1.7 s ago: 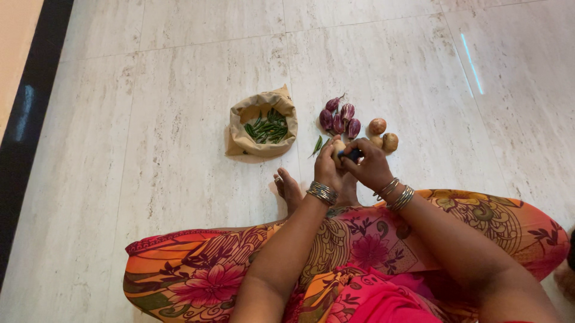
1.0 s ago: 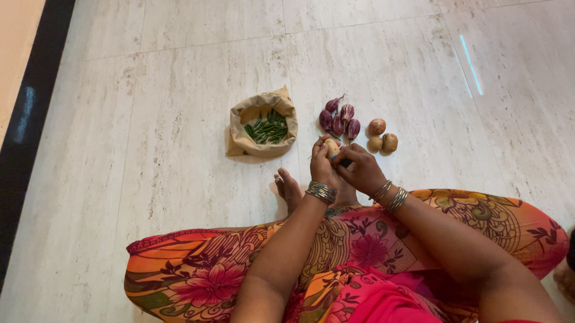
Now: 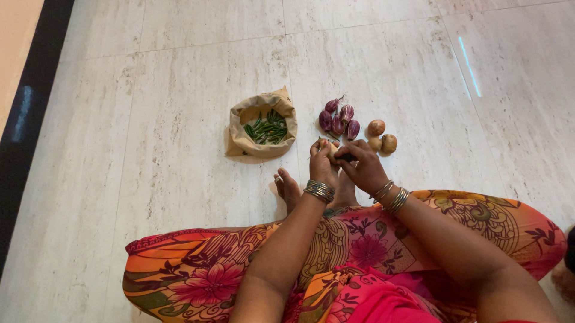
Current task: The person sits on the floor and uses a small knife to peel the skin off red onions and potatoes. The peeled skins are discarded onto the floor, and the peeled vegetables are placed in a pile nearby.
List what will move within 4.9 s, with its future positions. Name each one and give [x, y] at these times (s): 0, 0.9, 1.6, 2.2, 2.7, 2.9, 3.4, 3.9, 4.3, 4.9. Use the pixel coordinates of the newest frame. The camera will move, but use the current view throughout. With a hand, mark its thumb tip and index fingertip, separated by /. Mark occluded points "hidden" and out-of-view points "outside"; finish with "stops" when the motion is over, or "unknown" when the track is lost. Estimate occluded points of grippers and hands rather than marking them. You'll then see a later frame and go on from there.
light brown potato: [333, 153] [331, 151] [333, 147] [351, 154] [338, 140] [352, 151] [335, 141] [355, 148] [335, 141] [353, 156]
small knife with dark blue handle: [344, 157] [342, 155] [346, 153] [360, 140] [348, 148] [361, 137] [346, 149] [364, 137] [347, 146] [358, 140]
left hand: [326, 143]/[325, 140] [325, 143]/[324, 139] [332, 145]/[334, 140] [343, 148]/[350, 136] [335, 142]/[334, 130] [348, 147]/[350, 135] [334, 143]/[330, 133] [353, 147]/[352, 136] [336, 144]/[332, 135] [354, 150]/[350, 142]
right hand: [339, 162]/[340, 152] [338, 161]/[343, 153] [341, 159]/[344, 150] [353, 146]/[357, 138] [345, 152]/[347, 145] [356, 141]/[360, 135] [342, 155]/[345, 147] [360, 140]/[363, 134] [345, 152]/[346, 145] [355, 145]/[357, 138]

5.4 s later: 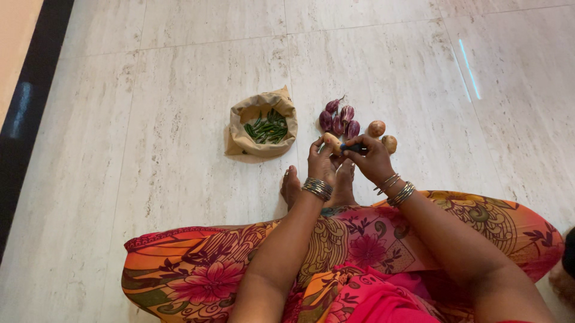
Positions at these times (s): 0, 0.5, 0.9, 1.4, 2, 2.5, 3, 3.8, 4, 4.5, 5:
light brown potato: [332, 144] [340, 148] [336, 141] [348, 156] [350, 147] [335, 139] [358, 153] [356, 153] [356, 156] [336, 140] [356, 152]
small knife with dark blue handle: [349, 147] [352, 146] [352, 147] [355, 145] [362, 137] [350, 147] [366, 137] [363, 138] [360, 139] [354, 144] [362, 138]
left hand: [328, 139]/[326, 136] [340, 147]/[339, 140] [337, 145]/[331, 137] [348, 152]/[346, 141] [350, 148]/[350, 139] [336, 142]/[334, 135] [358, 152]/[356, 142] [357, 151]/[356, 143] [357, 151]/[357, 143] [330, 139]/[335, 138] [350, 149]/[352, 140]
right hand: [346, 153]/[348, 146] [350, 151]/[349, 144] [347, 152]/[349, 145] [348, 149]/[351, 142] [358, 141]/[360, 135] [347, 152]/[346, 144] [359, 140]/[362, 135] [357, 141]/[359, 135] [356, 143]/[358, 137] [348, 149]/[350, 141] [357, 142]/[357, 135]

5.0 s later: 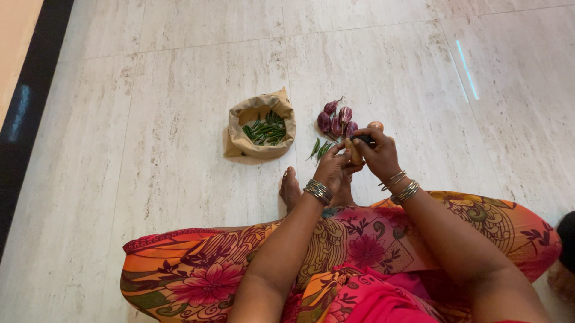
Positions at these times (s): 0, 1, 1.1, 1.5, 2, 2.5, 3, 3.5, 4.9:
light brown potato: [354, 153] [349, 148] [343, 145] [332, 140] [337, 144] [346, 147] [333, 140] [351, 146] [335, 142]
small knife with dark blue handle: [360, 138] [361, 137] [356, 140] [348, 147] [351, 147] [355, 139] [345, 148] [360, 136] [348, 147]
left hand: [349, 149]/[350, 141] [348, 146]/[349, 138] [341, 143]/[342, 137] [331, 140]/[331, 135] [337, 141]/[336, 136] [340, 146]/[345, 136] [334, 143]/[329, 134] [344, 146]/[347, 136] [336, 143]/[334, 137]
right hand: [355, 142]/[355, 136] [358, 141]/[355, 133] [355, 144]/[351, 135] [348, 151]/[343, 141] [352, 150]/[345, 140] [357, 141]/[352, 133] [347, 150]/[342, 143] [361, 139]/[356, 131] [348, 150]/[344, 142]

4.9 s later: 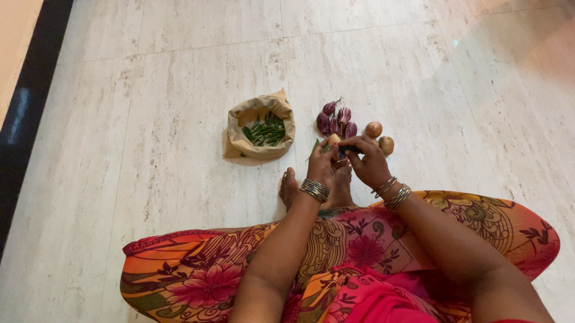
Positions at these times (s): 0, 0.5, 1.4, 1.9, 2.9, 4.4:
light brown potato: [334, 144] [332, 145] [335, 142] [349, 150] [354, 150] [348, 146]
small knife with dark blue handle: [347, 149] [348, 150] [348, 148] [357, 141] stops
left hand: [335, 144]/[333, 138] [332, 143]/[329, 137] [336, 146]/[334, 132] [349, 156]/[347, 136] [350, 154]/[348, 135] [342, 146]/[340, 132]
right hand: [347, 152]/[343, 144] [347, 154]/[343, 145] [351, 151]/[345, 142] [359, 143]/[354, 134] stops

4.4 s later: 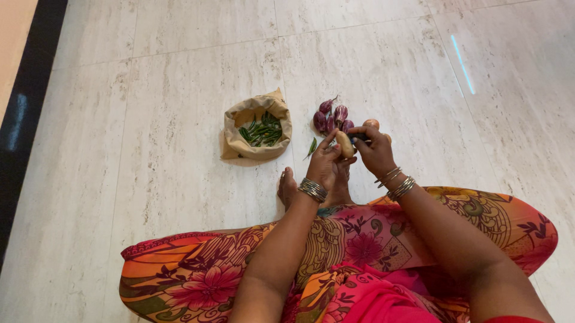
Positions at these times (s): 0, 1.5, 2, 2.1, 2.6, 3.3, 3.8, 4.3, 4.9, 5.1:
light brown potato: [345, 144] [328, 141] [347, 154] [340, 149] [341, 147] [329, 141] [348, 151] [334, 145] [333, 146] [328, 145]
small knife with dark blue handle: [358, 138] [344, 147] [353, 144] [349, 146] [353, 141] [343, 147] [353, 140] [348, 144] [345, 146] [344, 147]
left hand: [339, 145]/[337, 131] [327, 143]/[324, 135] [345, 151]/[342, 141] [339, 148]/[335, 138] [336, 141]/[335, 138] [327, 140]/[325, 135] [344, 148]/[347, 140] [331, 140]/[331, 139] [332, 141]/[331, 141] [327, 139]/[324, 138]
right hand: [354, 140]/[350, 132] [345, 149]/[340, 143] [351, 145]/[345, 139] [347, 148]/[341, 142] [349, 144]/[345, 138] [344, 150]/[339, 144] [352, 143]/[348, 136] [347, 146]/[343, 139] [345, 149]/[340, 142] [344, 149]/[339, 143]

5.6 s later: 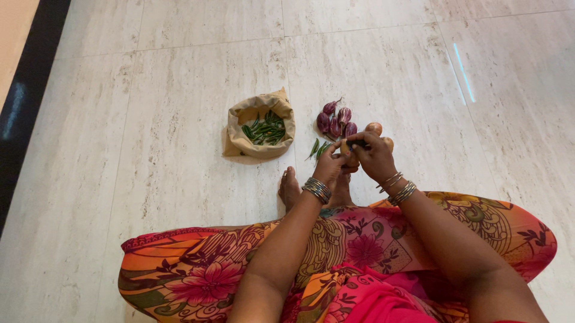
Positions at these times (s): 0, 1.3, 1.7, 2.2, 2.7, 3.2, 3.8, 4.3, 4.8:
light brown potato: [349, 153] [332, 142] [341, 145] [342, 145] [343, 146] [346, 149] [354, 153] [343, 150] [355, 160]
left hand: [348, 153]/[344, 141] [334, 144]/[328, 135] [343, 148]/[339, 137] [341, 146]/[338, 135] [344, 149]/[341, 135] [345, 148]/[345, 137] [349, 151]/[350, 141] [342, 147]/[341, 141] [352, 154]/[352, 147]

